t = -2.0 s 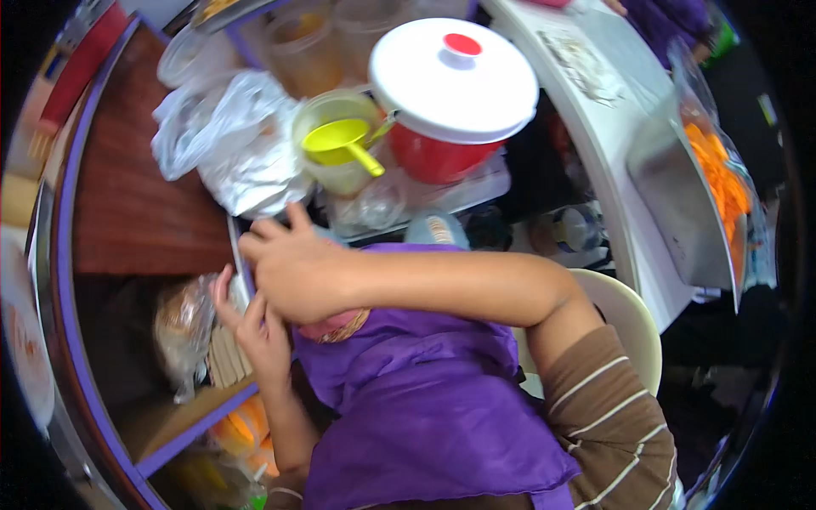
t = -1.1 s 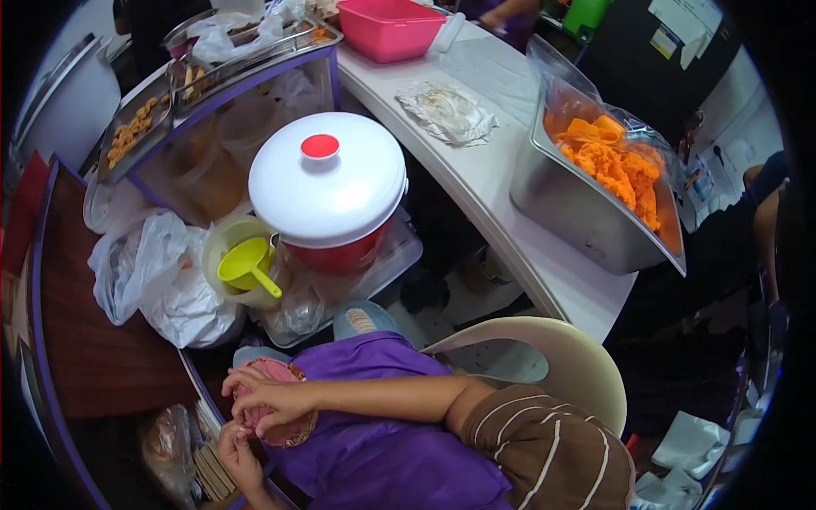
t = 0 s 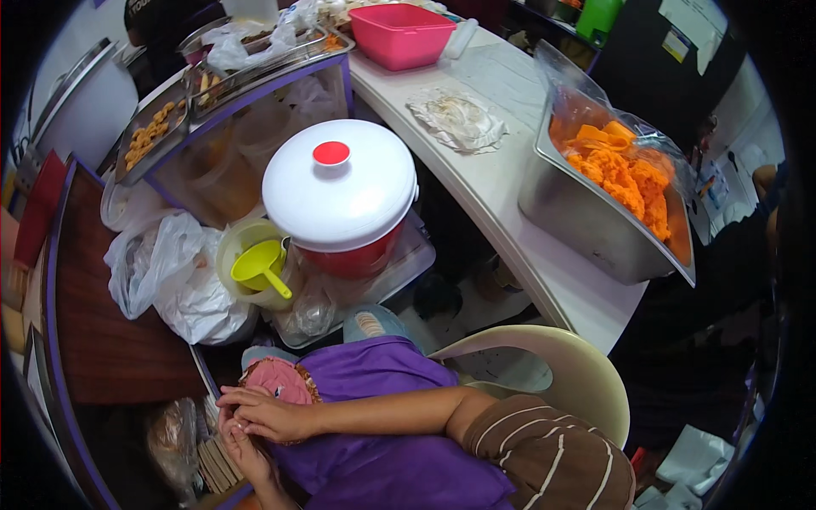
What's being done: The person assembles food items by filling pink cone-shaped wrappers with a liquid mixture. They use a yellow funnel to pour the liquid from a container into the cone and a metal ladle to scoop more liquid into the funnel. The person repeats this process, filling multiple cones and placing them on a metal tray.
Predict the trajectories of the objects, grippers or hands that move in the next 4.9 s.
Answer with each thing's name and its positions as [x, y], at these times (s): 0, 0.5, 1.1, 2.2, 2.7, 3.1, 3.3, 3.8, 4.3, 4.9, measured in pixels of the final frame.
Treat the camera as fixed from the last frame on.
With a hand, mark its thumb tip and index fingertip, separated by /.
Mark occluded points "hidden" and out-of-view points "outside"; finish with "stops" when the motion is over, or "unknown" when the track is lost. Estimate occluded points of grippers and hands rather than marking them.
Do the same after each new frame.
narrow clear plastic sauce sleeve: [250, 425] [255, 428] [268, 421] [266, 413] [247, 413] [250, 421] [254, 419] [252, 412] stops
left hand: [230, 426]/[234, 411] [247, 427]/[256, 427] [271, 415]/[269, 412] [248, 403]/[240, 398] [241, 415]/[242, 409] [255, 420]/[250, 417] [256, 418]/[251, 416] [251, 414]/[246, 411] [253, 412]/[246, 407] [253, 411]/[256, 408]
right hand: [247, 433]/[244, 425] [256, 426]/[252, 419] [278, 414]/[271, 406] [276, 413]/[264, 409] [249, 421]/[250, 413] [259, 425]/[249, 411] [267, 424]/[257, 407] [264, 421]/[261, 409] [263, 413]/[261, 404] [255, 406]/[250, 396]

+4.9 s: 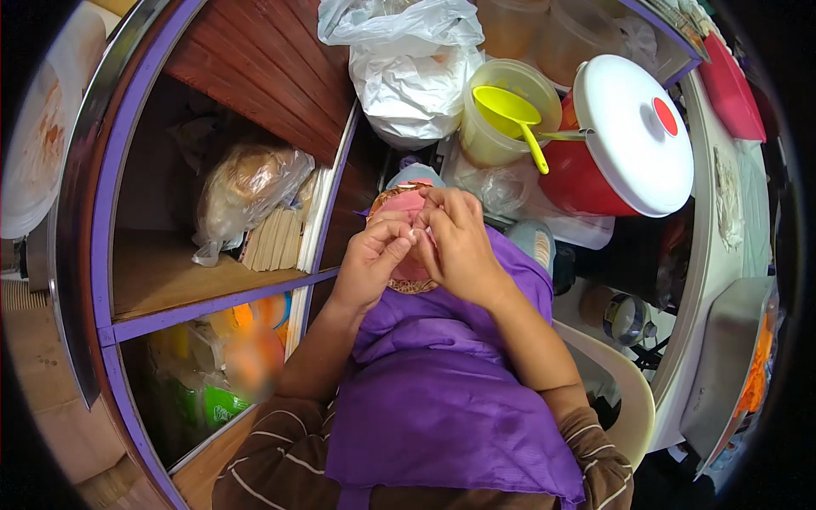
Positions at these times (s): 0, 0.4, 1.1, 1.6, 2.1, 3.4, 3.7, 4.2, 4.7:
narrow clear plastic sauce sleeve: [416, 233] [422, 228] hidden hidden hidden hidden hidden [54, 103] [53, 116]
left hand: [406, 235]/[412, 234] [415, 227]/[423, 225] [357, 220]/[362, 212] [375, 232]/[371, 218] [380, 240]/[376, 227] unknown
right hand: [419, 234]/[426, 221] [427, 229]/[426, 217] [379, 240]/[384, 223] [378, 244]/[384, 229] [386, 240]/[394, 235] [445, 285]/[439, 266] [420, 307]/[410, 293] [416, 288]/[409, 273] [420, 285]/[415, 272]

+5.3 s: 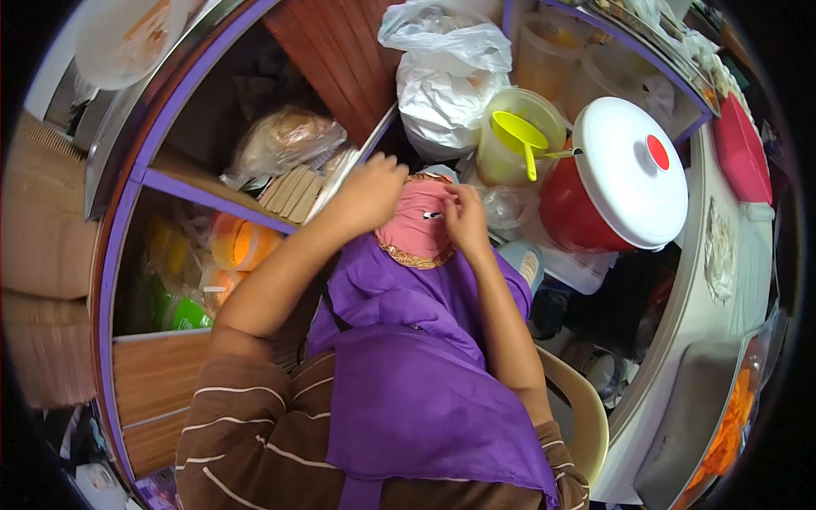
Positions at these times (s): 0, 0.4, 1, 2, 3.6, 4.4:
narrow clear plastic sauce sleeve: hidden hidden hidden [503, 210] [492, 218] [467, 133]
left hand: [396, 191]/[401, 174] [404, 219]/[394, 203] [375, 246]/[382, 217] [487, 207]/[486, 209] [485, 226]/[496, 231] [471, 127]/[469, 122]
right hand: [451, 199]/[449, 187] [420, 192]/[428, 191] [406, 252]/[411, 237] [513, 209]/[514, 205] [494, 211]/[515, 188] [529, 166]/[539, 158]

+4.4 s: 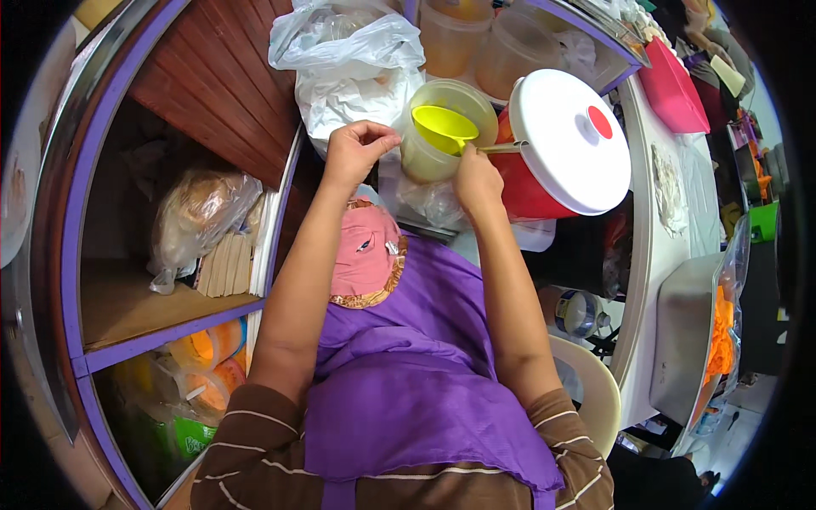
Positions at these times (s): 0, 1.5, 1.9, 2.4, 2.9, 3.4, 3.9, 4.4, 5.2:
yellow plastic funnel: [445, 127] [470, 83] [470, 88] [483, 85] [477, 83] [478, 87] [470, 92] [405, 93] [310, 105]
metal ladle: [495, 149] [495, 149] [495, 149] [495, 149] [495, 149] [495, 149] [495, 149] [495, 149] [471, 135]
narrow clear plastic sauce sleeve: [394, 149] [394, 124] [398, 124] [398, 122] [397, 122] [399, 123] [400, 129] [378, 150] hidden
left hand: [397, 142]/[393, 136] [391, 125]/[385, 116] [398, 127]/[388, 116] [396, 128]/[388, 117] [396, 127]/[389, 118] [399, 126]/[390, 116] [406, 134]/[399, 114] [385, 138]/[379, 126] [346, 131]/[354, 126]
right hand: [465, 162]/[472, 150] [506, 196]/[522, 168] [507, 201]/[523, 172] [517, 195]/[531, 167] [514, 201]/[531, 170] [515, 206]/[530, 175] [514, 204]/[529, 174] [486, 178]/[491, 144] [476, 123]/[481, 127]

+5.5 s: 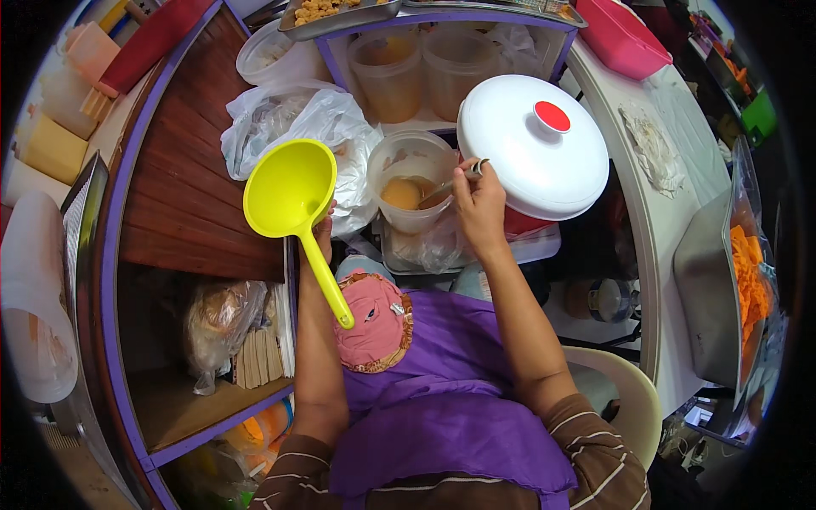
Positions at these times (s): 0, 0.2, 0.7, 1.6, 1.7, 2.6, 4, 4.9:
yellow plastic funnel: [292, 195] [298, 193] [334, 177] [311, 136] [301, 130] [283, 109] [234, 104] [350, 80]
metal ladle: [441, 189] [442, 185] [498, 143] [484, 114] [493, 112] [536, 98] [465, 182] [468, 259]
narrow clear plastic sauce sleeve: hidden hidden hidden [358, 208] [349, 205] [345, 198] [314, 194] [347, 203]
left hand: [328, 215]/[331, 206] [332, 214]/[334, 206] [354, 206]/[359, 196] [341, 176]/[350, 173] [333, 172]/[343, 168] [321, 157]/[335, 154] [277, 149]/[291, 144] [334, 146]/[331, 139]
right hand: [458, 172]/[463, 172] [486, 166]/[486, 168] [596, 129]/[581, 127] [631, 115]/[614, 95] [642, 114]/[624, 94] [690, 123]/[671, 95] [509, 167]/[511, 164] [494, 163]/[455, 166]

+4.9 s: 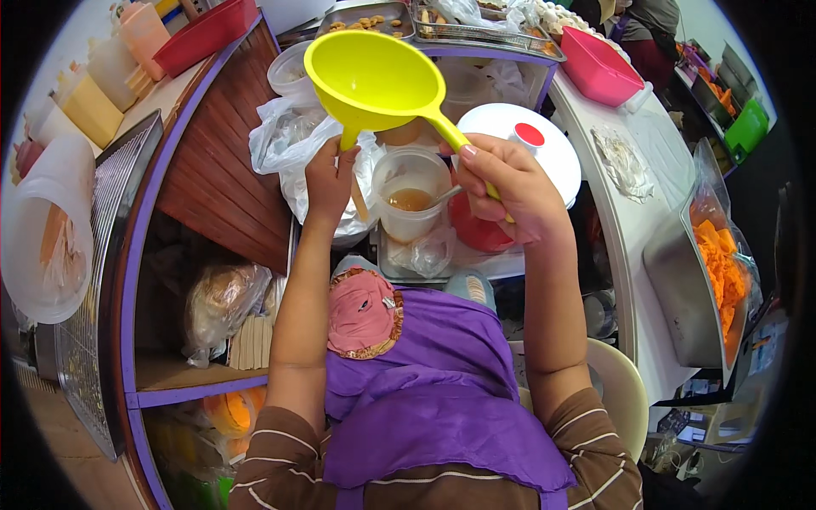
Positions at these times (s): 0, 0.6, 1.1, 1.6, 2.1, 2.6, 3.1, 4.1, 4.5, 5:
yellow plastic funnel: [377, 89] [407, 181] [409, 194] stops
narrow clear plastic sauce sleeve: [357, 195] [312, 171] [373, 171] [372, 172] [336, 190] [335, 213] [354, 240] [338, 317] [346, 320] [333, 319]
left hand: [352, 147]/[349, 142] [300, 104]/[308, 104] [373, 96]/[379, 92] [363, 122]/[393, 110] [312, 124]/[325, 104] [315, 154]/[339, 168] [315, 208]/[329, 211] [315, 300]/[319, 301] [330, 306]/[336, 309] [323, 313]/[328, 317]
right hand: [470, 144]/[444, 150] [427, 215]/[433, 206] [366, 129]/[364, 115] [353, 94]/[343, 109] [313, 122]/[294, 116] [362, 148]/[364, 148] [364, 215]/[365, 206] [338, 306]/[331, 285] [339, 318]/[340, 304] [332, 325]/[337, 313]

